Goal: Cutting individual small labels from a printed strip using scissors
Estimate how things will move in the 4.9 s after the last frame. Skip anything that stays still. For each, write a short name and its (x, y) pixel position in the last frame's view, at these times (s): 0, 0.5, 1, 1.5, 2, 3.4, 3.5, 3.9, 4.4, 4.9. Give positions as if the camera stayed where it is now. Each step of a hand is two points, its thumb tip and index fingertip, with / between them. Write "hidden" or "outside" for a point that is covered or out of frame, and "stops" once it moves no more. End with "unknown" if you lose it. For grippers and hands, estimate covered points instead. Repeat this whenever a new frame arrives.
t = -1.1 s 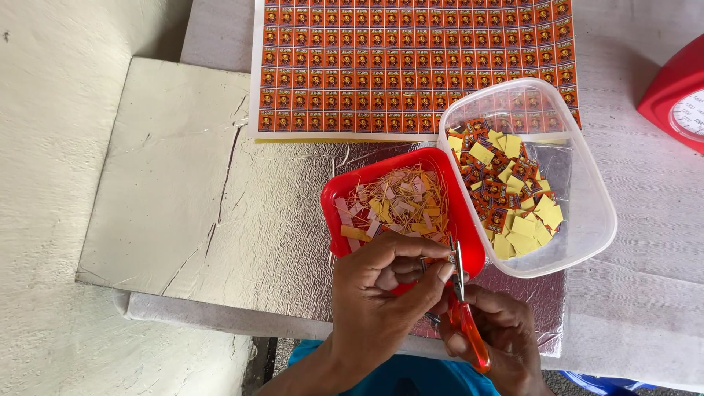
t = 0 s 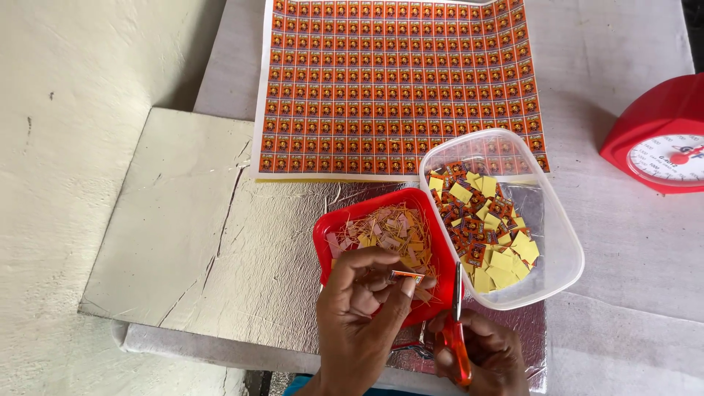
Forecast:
red-handled scissors: (456, 324) (457, 340) (442, 338) (449, 334) (448, 334) (448, 334) (448, 333) (447, 332) stops
small orange printed label: (408, 275) (421, 277) (418, 276) (420, 280) stops
left hand: (414, 284)/(398, 259) (415, 285)/(417, 264) (418, 286)/(406, 268) (423, 290)/(414, 266) (427, 296)/(422, 275) stops
right hand: (437, 355)/(435, 326) (424, 363)/(431, 329) (427, 371)/(432, 320) (449, 379)/(419, 334) (444, 374)/(436, 315) (439, 371)/(429, 330) (442, 375)/(467, 327) (436, 367)/(422, 335) stops

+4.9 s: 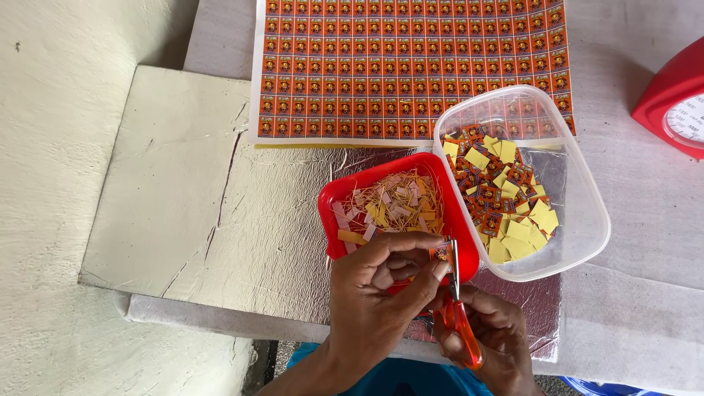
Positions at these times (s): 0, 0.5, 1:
small orange printed label: (441, 253) (440, 252) (427, 239)
left hand: (445, 268)/(439, 242) (443, 267)/(439, 241) (424, 248)/(431, 218)

